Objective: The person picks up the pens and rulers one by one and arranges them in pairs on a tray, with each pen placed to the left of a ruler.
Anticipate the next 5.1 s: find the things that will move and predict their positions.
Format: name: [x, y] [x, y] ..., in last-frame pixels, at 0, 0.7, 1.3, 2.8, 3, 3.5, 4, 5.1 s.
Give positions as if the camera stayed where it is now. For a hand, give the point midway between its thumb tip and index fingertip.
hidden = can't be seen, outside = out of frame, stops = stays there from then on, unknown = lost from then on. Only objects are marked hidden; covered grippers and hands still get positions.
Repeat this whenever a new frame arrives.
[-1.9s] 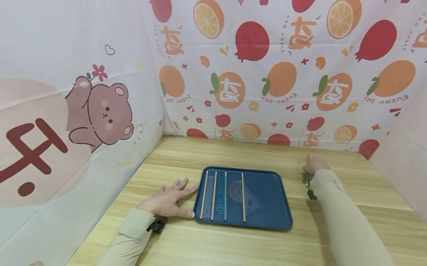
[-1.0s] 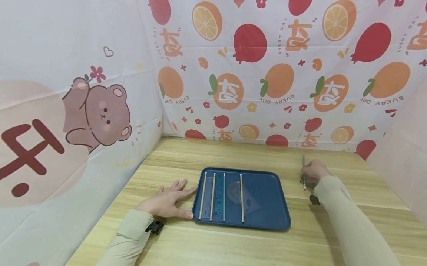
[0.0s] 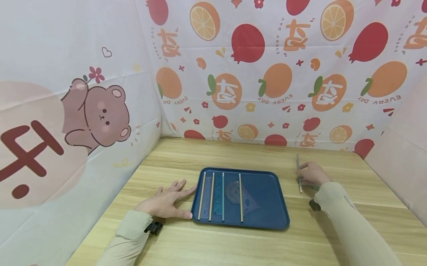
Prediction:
teal pencil: [299, 174] [296, 177] [292, 180] [280, 186] [279, 187] [275, 188] [267, 191] [260, 195]
right hand: [289, 172] [286, 174] [281, 177] [270, 184] [268, 184] [264, 183] [254, 186] [247, 191]

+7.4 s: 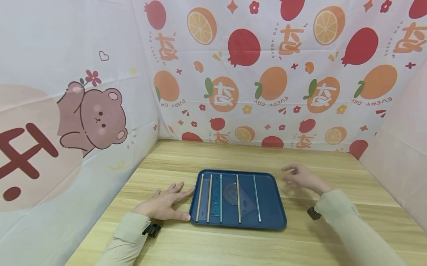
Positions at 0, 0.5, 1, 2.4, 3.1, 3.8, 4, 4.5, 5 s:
green transparent triangle ruler: [307, 184] [307, 184] [307, 184] [306, 184] [305, 183] [302, 183] [301, 184] [298, 183] [297, 182]
right hand: [273, 175] [284, 171] [292, 174] [290, 179] [292, 180] [292, 181] [291, 181] [291, 177] [289, 174]

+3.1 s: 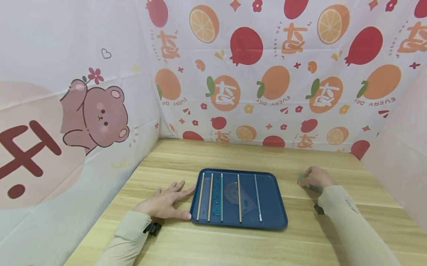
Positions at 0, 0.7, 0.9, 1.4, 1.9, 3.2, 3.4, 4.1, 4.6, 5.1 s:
green transparent triangle ruler: [307, 183] [304, 184] [302, 184] [300, 183] [298, 182] [286, 183] [284, 184] [276, 189] [270, 192] [267, 194]
right hand: [294, 180] [293, 181] [292, 181] [292, 177] [290, 174] [279, 173] [277, 175] [270, 179] [264, 181] [262, 184]

